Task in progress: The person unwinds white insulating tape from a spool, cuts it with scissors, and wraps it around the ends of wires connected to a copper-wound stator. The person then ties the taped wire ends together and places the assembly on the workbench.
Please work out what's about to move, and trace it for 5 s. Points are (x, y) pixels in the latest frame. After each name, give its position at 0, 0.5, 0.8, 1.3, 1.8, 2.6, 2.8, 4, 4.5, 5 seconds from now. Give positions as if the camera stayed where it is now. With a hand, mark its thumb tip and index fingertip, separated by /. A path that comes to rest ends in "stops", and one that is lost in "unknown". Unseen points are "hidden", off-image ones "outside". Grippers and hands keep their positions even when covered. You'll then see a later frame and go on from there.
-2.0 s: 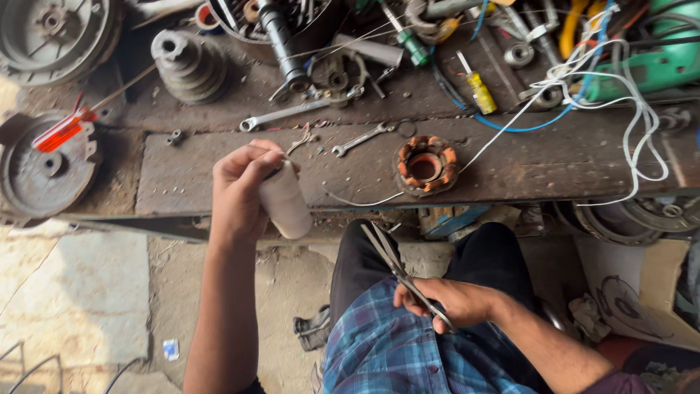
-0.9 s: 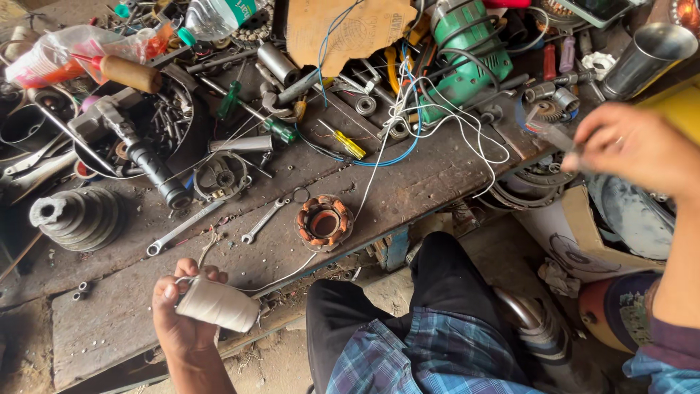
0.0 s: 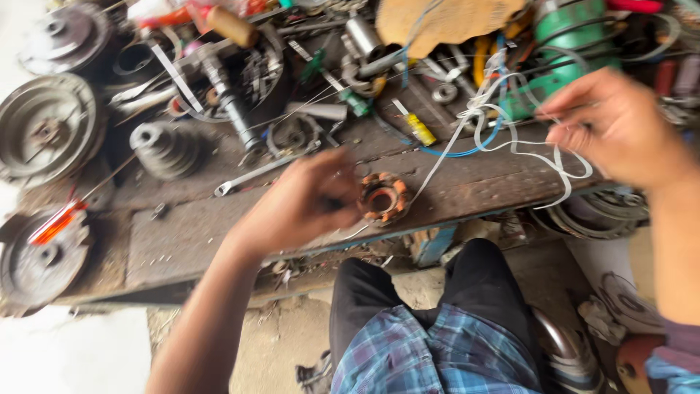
white thread spool: (305, 187) (340, 112) (332, 121) (330, 101) (349, 131) (338, 155) (339, 154) (344, 147) stops
length of white string: (492, 115) (443, 136) (490, 102) (485, 99) (482, 106) (485, 107) (484, 103) (482, 110) (473, 87) (469, 86)
left hand: (354, 217)/(349, 211) (375, 79)/(369, 74) (363, 88)/(360, 79) (347, 96)/(339, 86) (361, 130)/(358, 126) (352, 116)/(359, 104) (358, 114)/(360, 108) (364, 114)/(366, 111) (359, 115)/(362, 112) (357, 109)/(359, 114)
right hand: (555, 137)/(561, 105) (427, 51)/(422, 76) (405, 50)/(403, 68) (393, 78)/(395, 83) (379, 102)/(383, 105) (389, 92)/(390, 90) (391, 93)/(390, 89) outside unknown

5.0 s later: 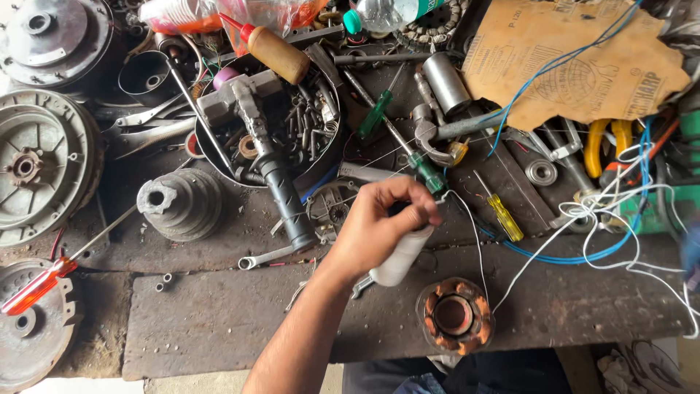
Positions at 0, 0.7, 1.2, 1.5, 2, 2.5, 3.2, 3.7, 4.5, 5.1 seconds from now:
white thread spool: (400, 252) (406, 237) (419, 252) (422, 260) (428, 271) (432, 273) (432, 270) (419, 261) (169, 271) (186, 252)
large metal scissors: hidden (556, 329) (511, 332) (507, 327) (511, 323) (506, 310) (499, 302) (529, 289) (567, 264) (560, 270)
length of white string: (585, 210) (582, 221) (585, 225) (591, 225) (592, 231) (589, 226) (589, 222) (586, 222) (586, 222) (586, 228)
left hand: (430, 210)/(429, 213) (425, 211)/(426, 217) (441, 238)/(441, 242) (452, 249)/(452, 253) (468, 264)/(460, 263) (472, 265)/(466, 266) (470, 256)/(463, 258) (457, 251)/(445, 252) (259, 291)/(245, 287) (441, 234)/(429, 227)

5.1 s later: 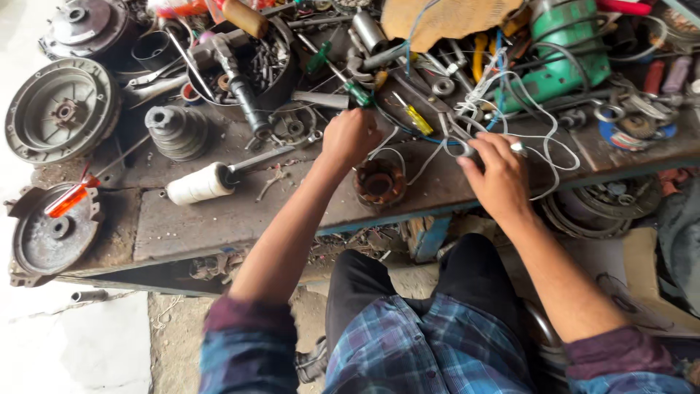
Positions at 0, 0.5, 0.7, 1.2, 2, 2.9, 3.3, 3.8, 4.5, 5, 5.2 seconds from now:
large metal scissors: (446, 127) (443, 125) (438, 128) (482, 106) (358, 173) (314, 160) stops
length of white string: (476, 109) (476, 106) (472, 107) (456, 119) (348, 223) (400, 194) (385, 191) (367, 202) (375, 193) (375, 188) (374, 186)
left hand: (379, 138)/(372, 135) (388, 130)/(385, 127) (391, 126)/(385, 125) (314, 41)/(316, 50) (243, 249)/(239, 244) (377, 274)/(379, 262) (430, 284)/(432, 267) (427, 277)/(428, 261) (427, 287)/(425, 283) (425, 293)/(427, 286) (424, 293)/(426, 287)
right hand: (461, 161)/(470, 145) (450, 149)/(460, 131) (449, 152)/(460, 131) (548, 138)/(567, 141) (386, 172)/(396, 179) (439, 258)/(447, 234) (445, 287)/(443, 279) (448, 283)/(447, 277) (446, 289)/(450, 286) (441, 289)/(440, 297) (436, 289)/(434, 297)

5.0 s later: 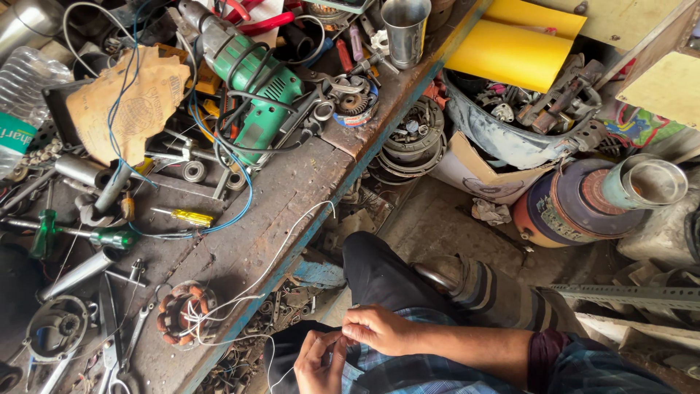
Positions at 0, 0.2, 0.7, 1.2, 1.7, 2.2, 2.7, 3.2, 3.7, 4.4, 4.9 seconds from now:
length of white string: (206, 318) (202, 320) (222, 302) (218, 315) (211, 340) (208, 324) (238, 310) (211, 269) (192, 255) (164, 251) (158, 270)
left hand: (344, 340)/(341, 332) (340, 342)/(338, 337) (338, 349)/(336, 348) (231, 367)/(223, 368) (175, 368)/(167, 376) (178, 286)/(156, 273) (164, 214)/(163, 217) (125, 223)/(132, 224) (131, 223)/(142, 223) (97, 230)/(107, 229) (132, 229)/(127, 229)
right hand: (344, 332)/(352, 336) (339, 337)/(347, 342) (345, 342)/(344, 339) (297, 294)/(296, 293) (252, 294)/(248, 292) (197, 261)/(199, 259) (249, 256)/(263, 247) (147, 181)/(147, 174) (155, 162)/(156, 154) (152, 205)/(152, 205) (135, 205)/(135, 208)

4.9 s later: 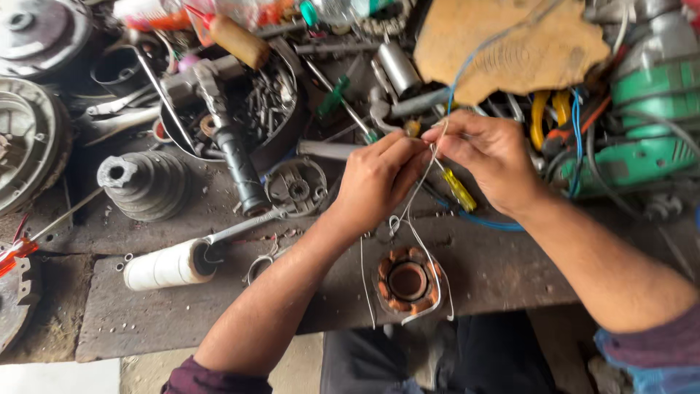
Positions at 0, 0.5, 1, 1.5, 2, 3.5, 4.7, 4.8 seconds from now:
length of white string: (407, 213) (420, 209) (433, 231) (436, 231) (439, 233) (440, 244) (453, 219) (462, 214)
left hand: (427, 159)/(421, 154) (382, 120)/(381, 117) (402, 151)/(385, 149) (409, 149)/(418, 143) (414, 159)/(413, 158) (417, 183)/(411, 189) (431, 137)/(437, 152) (424, 134)/(430, 149)
right hand: (449, 140)/(441, 139) (492, 95)/(490, 98) (427, 157)/(427, 149) (432, 151)/(432, 139) (427, 160)/(437, 159) (419, 179)/(416, 179) (469, 160)/(476, 150) (473, 156)/(471, 158)

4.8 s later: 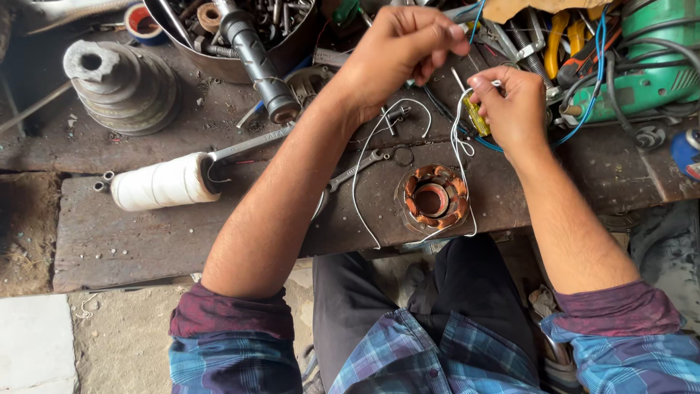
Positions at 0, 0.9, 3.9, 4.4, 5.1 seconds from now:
large metal scissors: (323, 200) (323, 200) (364, 172) (361, 200) (528, 168)
length of white string: (457, 140) (453, 135) (434, 127) stops
left hand: (453, 32)/(454, 52) (408, 0)/(415, 21) unknown
right hand: (475, 78)/(472, 81) (470, 86)/(475, 61) (341, 233)/(355, 211) (359, 256)/(387, 241) (512, 250)/(550, 250)

